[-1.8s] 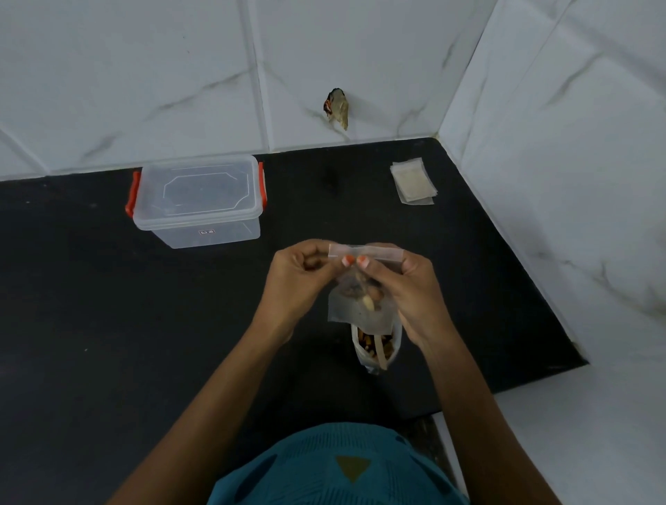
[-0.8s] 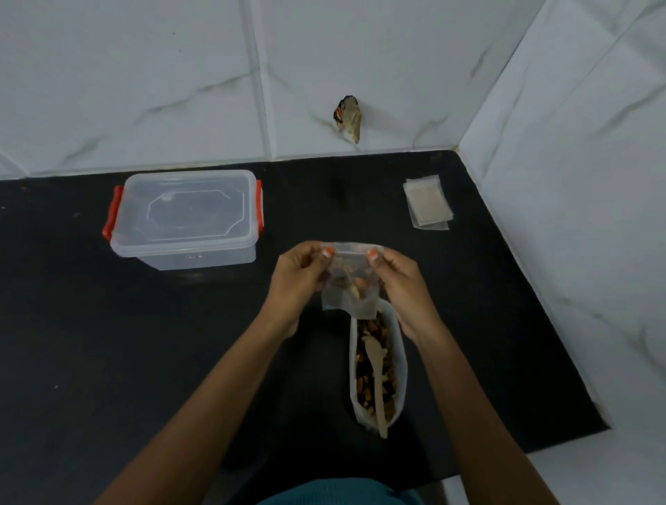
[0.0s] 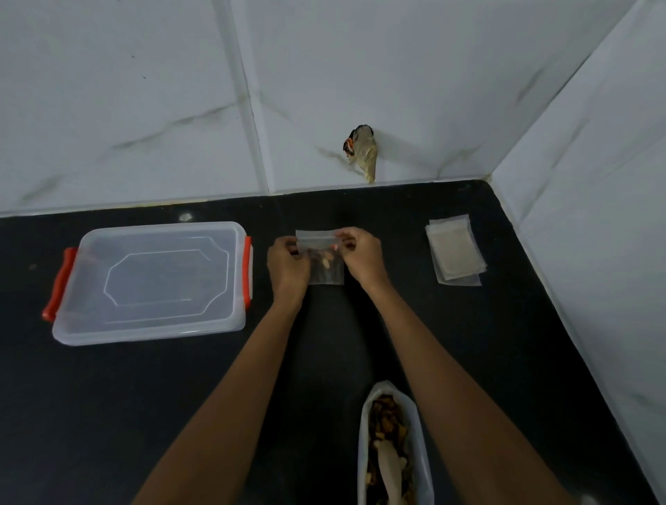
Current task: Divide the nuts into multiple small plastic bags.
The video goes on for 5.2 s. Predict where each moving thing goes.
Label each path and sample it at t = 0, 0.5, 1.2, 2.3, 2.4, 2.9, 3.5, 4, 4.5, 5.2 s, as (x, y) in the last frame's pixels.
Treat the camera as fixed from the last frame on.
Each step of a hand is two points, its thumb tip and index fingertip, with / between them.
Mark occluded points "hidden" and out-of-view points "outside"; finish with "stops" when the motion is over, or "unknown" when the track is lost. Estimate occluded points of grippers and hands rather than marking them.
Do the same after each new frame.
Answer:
small clear zip bag: (456, 250) (456, 250) (455, 250) (421, 356) (406, 393) outside outside outside outside outside
left hand: (308, 250)/(298, 235) (348, 246)/(348, 227) (441, 240)/(430, 233) (399, 331)/(406, 329) (385, 362)/(394, 363) (312, 472)/(303, 459) outside (288, 495)/(279, 499) outside/(318, 447) outside/(345, 454)
right hand: (338, 244)/(336, 233) (395, 239)/(388, 228) (465, 254)/(472, 244) (435, 329)/(434, 310) (420, 359)/(414, 342) (355, 484)/(349, 471) outside (344, 488)/(337, 484) (342, 487)/(330, 494) outside/(335, 464)

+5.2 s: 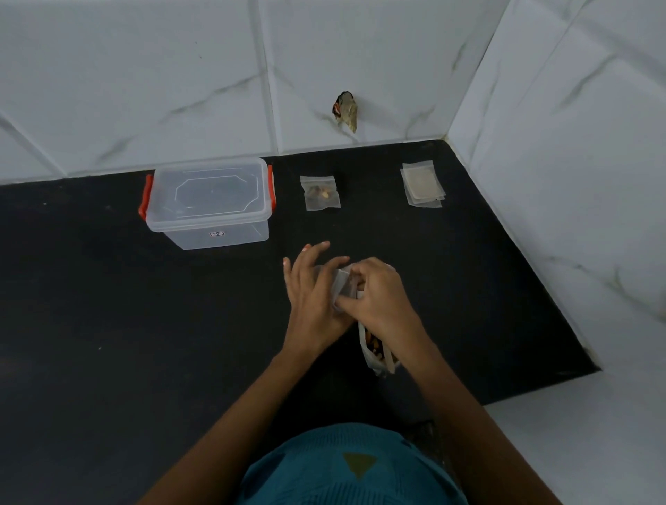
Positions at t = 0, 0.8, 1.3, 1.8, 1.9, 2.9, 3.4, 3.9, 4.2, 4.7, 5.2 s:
small clear zip bag: (342, 288) (331, 299) (338, 321) (339, 322) (341, 324) (346, 323) (346, 324) (353, 310) (356, 305) (358, 304) (352, 305)
small wooden spoon: (388, 357) (383, 328) (394, 313) (403, 306) (399, 311) (406, 323) (411, 320) (414, 302) (389, 300) (378, 304) (393, 295)
left hand: (364, 300)/(346, 254) (358, 308)/(342, 276) (358, 325)/(354, 302) (357, 327)/(356, 302) (358, 328)/(359, 307) (365, 326)/(367, 311) (367, 335)/(364, 307) (371, 327)/(360, 286) (375, 323)/(366, 283) (380, 316)/(370, 278) (373, 315)/(363, 279)
right hand: (333, 289)/(340, 268) (380, 297)/(376, 292) (398, 327)/(401, 318) (420, 304)/(413, 297) (412, 310)/(406, 303) (430, 323)/(421, 321) (441, 322)/(433, 318) (449, 300)/(440, 296) (408, 292)/(401, 294) (387, 302)/(376, 294) (410, 293)/(400, 284)

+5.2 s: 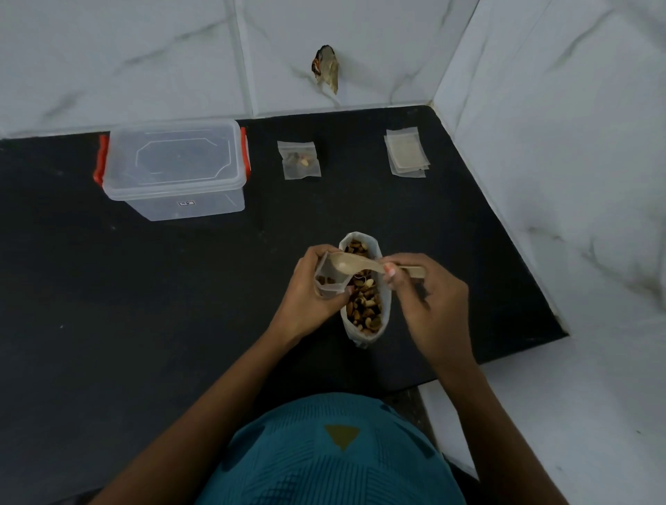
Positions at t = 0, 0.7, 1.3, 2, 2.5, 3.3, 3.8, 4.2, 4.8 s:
small clear zip bag: (332, 277) (331, 305) (332, 305) (332, 307) (332, 306) (327, 291) (340, 281) (337, 280) (328, 275)
small wooden spoon: (375, 267) (384, 301) (391, 305) (387, 302) (393, 306) (405, 290) (368, 280) (365, 277) (363, 277)
left hand: (354, 288)/(343, 251) (346, 313)/(345, 288) (346, 312)/(346, 286) (348, 314)/(347, 292) (348, 313)/(347, 290) (347, 306)/(339, 271) (361, 294)/(351, 255) (359, 293)/(347, 253) (353, 284)/(341, 252)
right hand: (392, 264)/(382, 254) (394, 300)/(386, 295) (413, 300)/(404, 300) (402, 297)/(393, 294) (416, 305)/(405, 303) (436, 291)/(426, 286) (380, 278)/(369, 269) (377, 283)/(371, 269) (388, 299)/(377, 278)

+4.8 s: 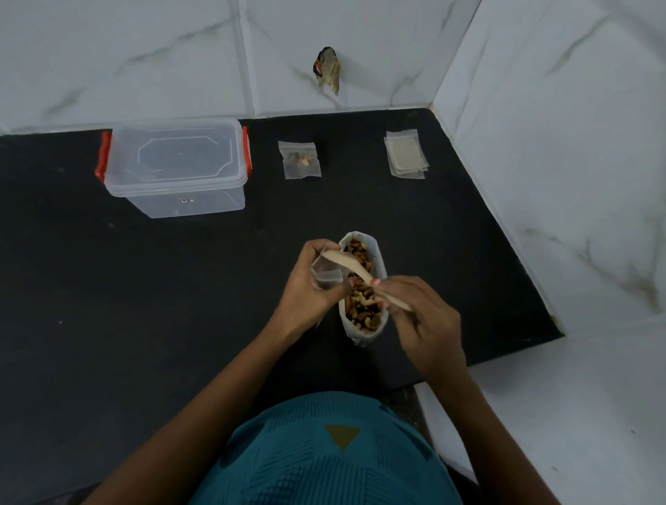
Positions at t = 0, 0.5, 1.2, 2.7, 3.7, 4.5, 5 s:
small clear zip bag: (328, 273) (331, 266) (333, 262) (334, 293) (331, 286) (336, 271) (345, 279)
small wooden spoon: (363, 274) (354, 283) (386, 266) (388, 284) (409, 281) (358, 273) (357, 285)
left hand: (352, 282)/(341, 250) (357, 275)/(346, 244) (354, 277)/(337, 235) (351, 305)/(348, 279) (349, 299)/(343, 269) (356, 286)/(342, 251) (377, 294)/(358, 250)
right hand: (388, 296)/(377, 275) (378, 309)/(367, 286) (416, 280)/(397, 263) (408, 284)/(397, 283) (437, 282)/(429, 279) (373, 276)/(363, 264) (365, 293)/(353, 283)

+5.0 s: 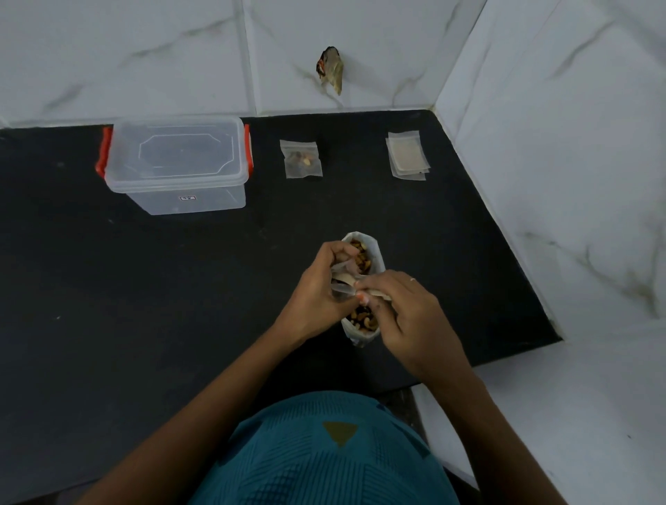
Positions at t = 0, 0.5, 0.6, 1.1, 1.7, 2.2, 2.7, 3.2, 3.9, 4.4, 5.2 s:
small clear zip bag: (346, 279) (339, 271) (338, 270) (329, 269) (334, 272) (338, 268) (336, 269) (344, 254) (337, 258) (338, 256) (351, 259)
small wooden spoon: (359, 285) (383, 271) (380, 272) (405, 262) (370, 300) (370, 312) stops
left hand: (377, 294)/(359, 250) (355, 288)/(340, 237) (355, 287)/(337, 235) (342, 286)/(329, 235) (343, 291)/(335, 239) (358, 292)/(343, 233) (317, 242)/(327, 228) (328, 228)/(331, 219) (340, 235)/(342, 224) (340, 236)/(341, 223) (340, 240)/(347, 224)
right hand: (366, 294)/(354, 284) (407, 279)/(398, 262) (403, 281)/(396, 263) (428, 271)/(420, 258) (363, 333)/(366, 310) (336, 283)/(336, 267) (365, 253)/(357, 245) (359, 236)/(378, 210) (366, 228)/(364, 221) (356, 235)/(355, 225) (356, 236)/(354, 227)

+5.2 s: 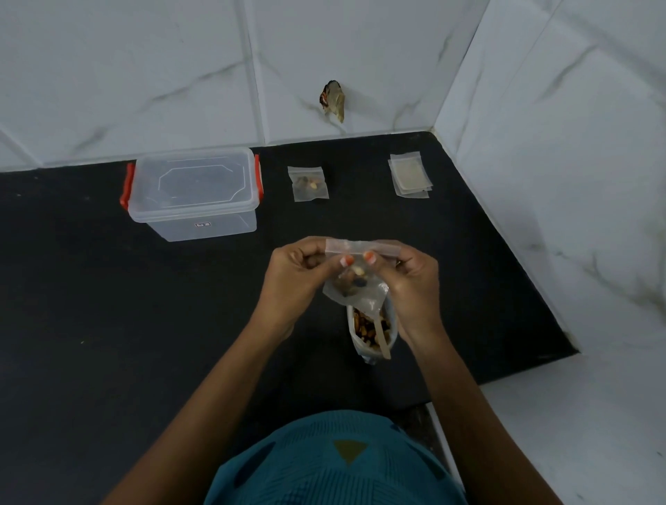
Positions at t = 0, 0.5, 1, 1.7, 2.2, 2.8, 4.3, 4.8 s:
small clear zip bag: (358, 277) (360, 281) (366, 281) (362, 280) (354, 274) (352, 277) (369, 230) (362, 181)
left hand: (347, 259)/(353, 244) (344, 256)/(350, 243) (345, 258)/(349, 245) (343, 262)/(348, 241) (341, 254)/(345, 244) (346, 256)/(351, 247) (347, 216)/(350, 216) (340, 166)/(346, 170)
right hand: (362, 255)/(360, 246) (355, 258)/(349, 250) (360, 259)/(360, 249) (359, 257)/(355, 246) (360, 258)/(360, 247) (357, 258)/(353, 247) (381, 207)/(390, 200) (375, 167)/(373, 166)

